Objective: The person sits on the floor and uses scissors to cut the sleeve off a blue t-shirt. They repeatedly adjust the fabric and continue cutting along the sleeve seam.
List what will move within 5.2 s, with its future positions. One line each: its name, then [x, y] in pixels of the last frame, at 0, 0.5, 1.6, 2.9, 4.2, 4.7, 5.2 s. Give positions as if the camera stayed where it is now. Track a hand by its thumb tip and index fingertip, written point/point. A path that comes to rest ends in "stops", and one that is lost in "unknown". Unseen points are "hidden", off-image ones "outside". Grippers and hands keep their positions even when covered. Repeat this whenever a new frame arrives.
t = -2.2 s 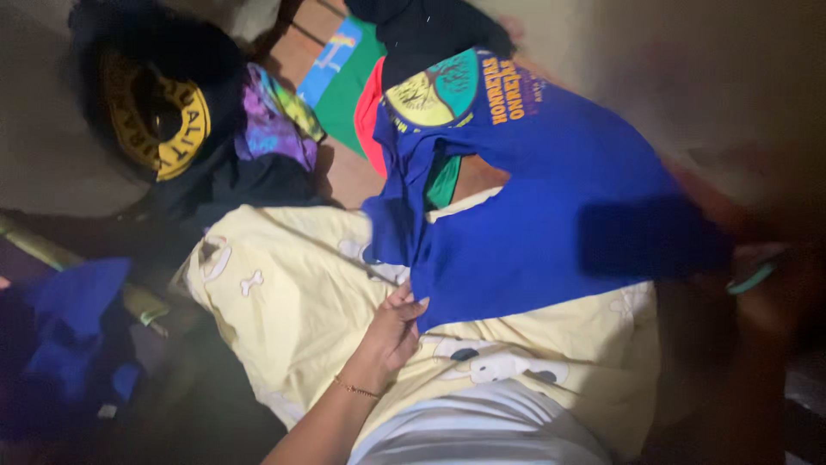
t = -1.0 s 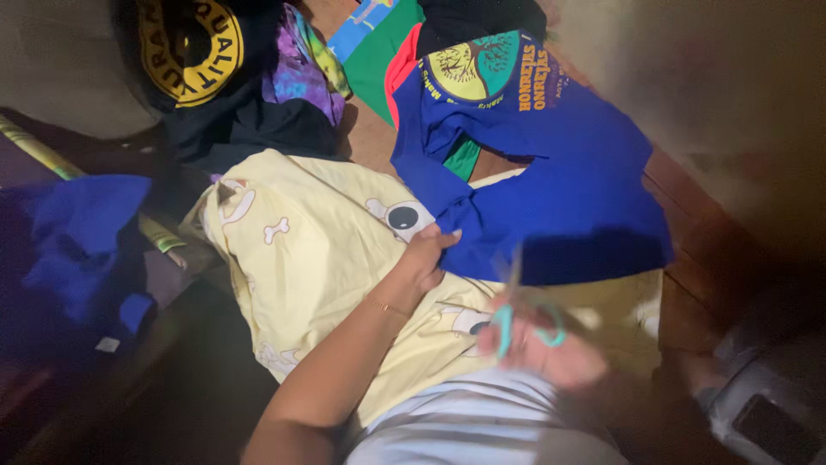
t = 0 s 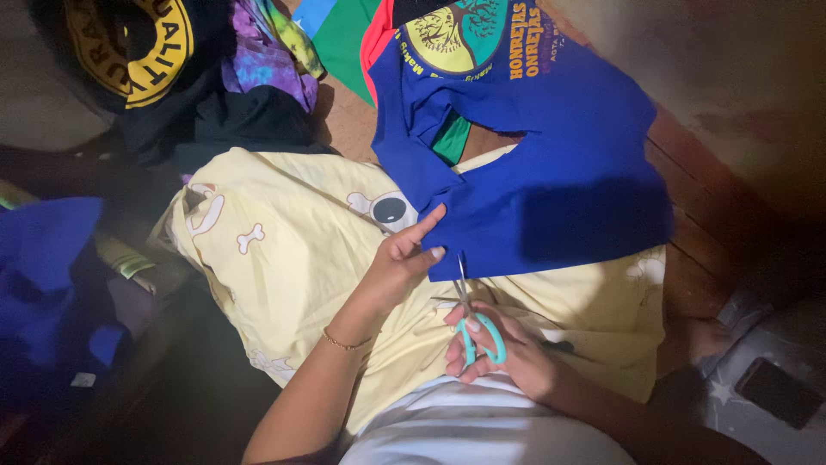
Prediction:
left hand: [443, 259]/[445, 210] [443, 281]/[437, 201] [444, 284]/[444, 205] [447, 292]/[451, 212] [448, 300]/[424, 196] [448, 303]/[424, 197] [449, 260]/[439, 204]
right hand: [472, 317]/[451, 325] [466, 315]/[444, 319] [465, 317]/[444, 321] [456, 323]/[454, 325] [450, 306]/[452, 315] stops

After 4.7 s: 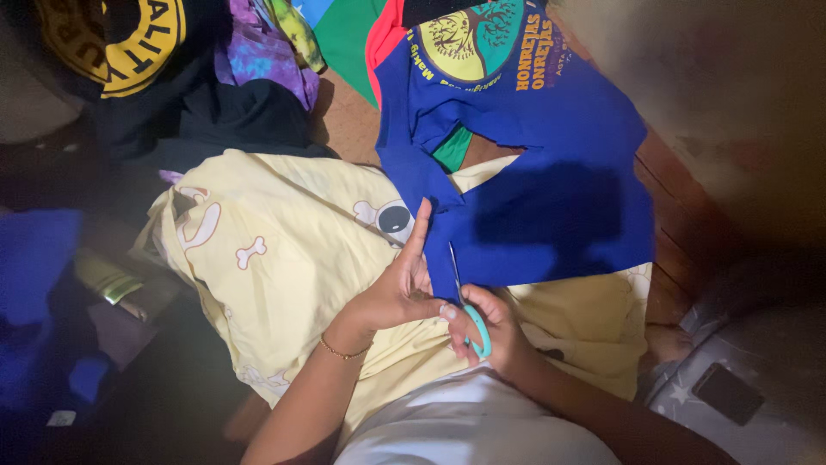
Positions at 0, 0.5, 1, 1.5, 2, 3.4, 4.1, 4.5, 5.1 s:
blue t-shirt with tree print: [551, 158] [552, 155] [550, 155] [548, 155] [542, 151] [533, 144] stops
teal-handled scissors: [466, 307] [463, 307] [460, 303] [459, 297] [454, 286] [455, 272] stops
left hand: [450, 308]/[426, 200] [445, 262]/[436, 205] [444, 274]/[431, 203] [443, 275]/[437, 206] [439, 276]/[406, 188] [435, 286]/[407, 186] stops
right hand: [444, 310]/[446, 317] [444, 310]/[446, 313] [445, 309]/[445, 314] [443, 295]/[437, 302] [440, 287]/[432, 291] [439, 273]/[434, 281] [439, 271]/[434, 276] stops

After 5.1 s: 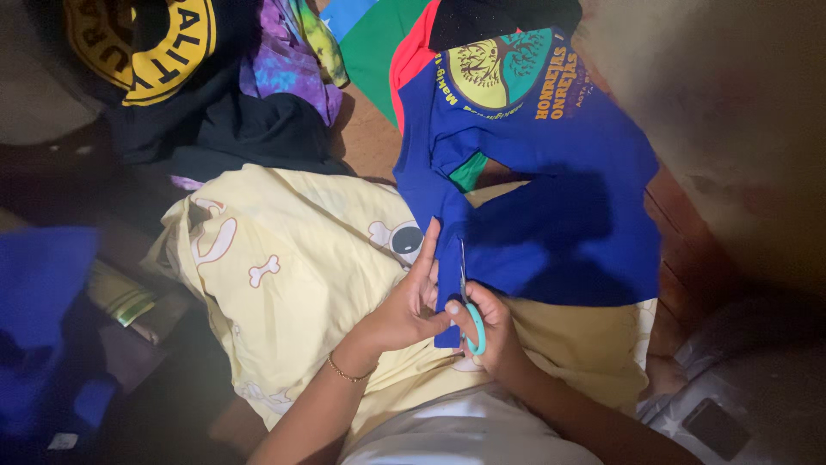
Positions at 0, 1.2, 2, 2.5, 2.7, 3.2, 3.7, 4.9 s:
blue t-shirt with tree print: [559, 186] [575, 182] [580, 192] [570, 193] [583, 199] [563, 196] [566, 197] [569, 201]
teal-handled scissors: [469, 305] [667, 274] [740, 275] [484, 320] [505, 325] [486, 339] [512, 355] [482, 357]
left hand: [454, 321]/[433, 221] [477, 243]/[477, 212] [471, 270]/[419, 195] [434, 267]/[412, 222] [415, 289]/[410, 248] [452, 285]/[445, 263] [459, 284]/[469, 243] [451, 318]/[471, 243]
right hand: [451, 304]/[445, 303] [656, 257]/[672, 251] [694, 255]/[717, 246] [495, 329]/[484, 315] [501, 331]/[502, 324] [495, 343]/[479, 331] [504, 379]/[500, 341] [481, 357]/[455, 355]

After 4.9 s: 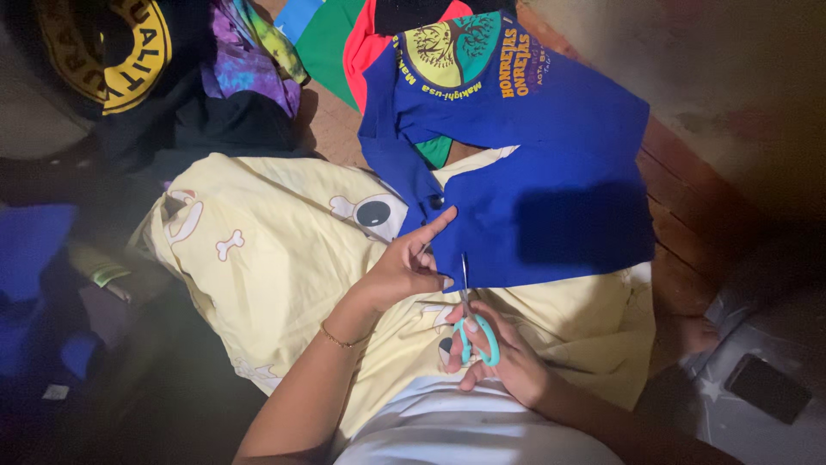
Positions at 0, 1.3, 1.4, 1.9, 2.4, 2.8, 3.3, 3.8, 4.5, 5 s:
teal-handled scissors: [472, 320] [472, 316] [472, 312] [471, 308] [469, 303] [468, 294] [465, 295] [461, 281] [459, 279] [457, 271]
left hand: [441, 286]/[455, 213] [445, 287]/[451, 201] [444, 289]/[451, 204] [447, 293]/[450, 205] [443, 295]/[446, 198] [444, 297]/[437, 195] [448, 257]/[433, 190] [443, 262]/[434, 194] [444, 267]/[418, 184] [442, 268]/[417, 183]
right hand: [469, 319]/[448, 322] [461, 323]/[455, 319] [462, 318]/[454, 315] [455, 309]/[451, 311] [450, 300]/[448, 306] [449, 293]/[449, 303] [447, 293]/[446, 302] [442, 279]/[441, 288] [440, 278]/[437, 286] [438, 269]/[437, 278]

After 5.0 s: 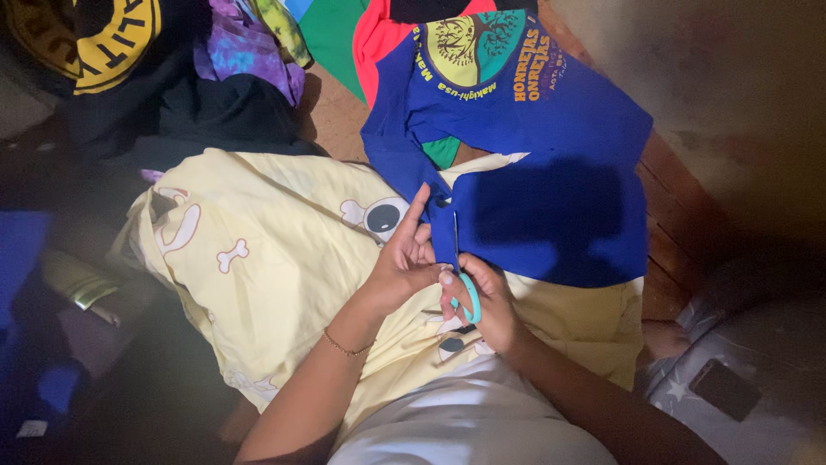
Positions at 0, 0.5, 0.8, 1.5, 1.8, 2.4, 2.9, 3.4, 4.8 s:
teal-handled scissors: [462, 275] [462, 275] [462, 275] [462, 281] [465, 275] [465, 276] [582, 296] [646, 265] [501, 316]
left hand: [448, 273]/[424, 184] [449, 282]/[424, 189] [449, 283]/[422, 189] [448, 286]/[432, 194] [449, 288]/[433, 195] [449, 288]/[435, 199] [440, 251]/[451, 211] [464, 251]/[466, 237] [467, 279]/[478, 225]
right hand: [444, 274]/[440, 282] [445, 273]/[442, 280] [443, 276]/[441, 282] [443, 282]/[443, 288] [448, 275]/[446, 284] [447, 276]/[446, 285] [561, 299]/[568, 278] [659, 225]/[655, 220] [498, 317]/[480, 326]

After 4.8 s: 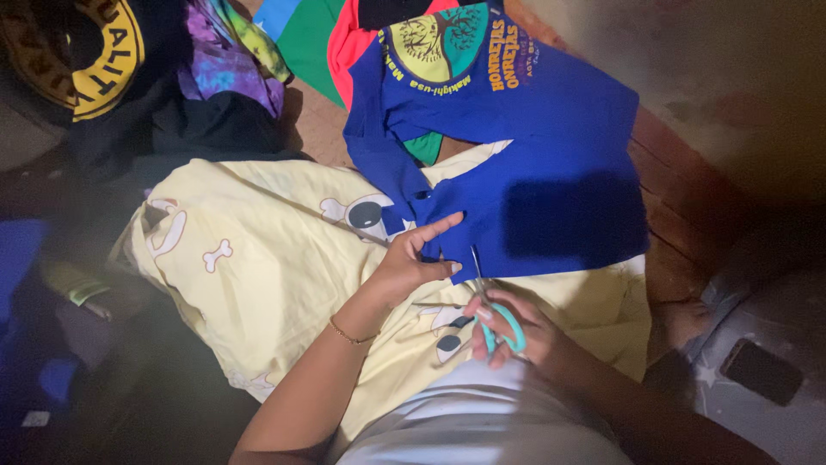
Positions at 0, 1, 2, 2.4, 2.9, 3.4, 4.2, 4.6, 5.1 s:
teal-handled scissors: [490, 307] [485, 313] [480, 306] [479, 305] [476, 301] [474, 297] [470, 280] [470, 276] [469, 267]
left hand: [455, 272]/[462, 218] [461, 282]/[464, 220] [461, 284]/[458, 206] [462, 286]/[437, 192] [459, 287]/[417, 184] [456, 289]/[424, 187] [452, 289]/[416, 189] [453, 295]/[430, 196] [454, 295]/[418, 193]
right hand: [486, 309]/[471, 319] [479, 312]/[463, 321] [467, 310]/[463, 315] [462, 307]/[459, 312] [458, 302]/[453, 305] [455, 297]/[450, 300] [451, 279]/[444, 284] [451, 275]/[443, 279] [449, 266]/[441, 268]

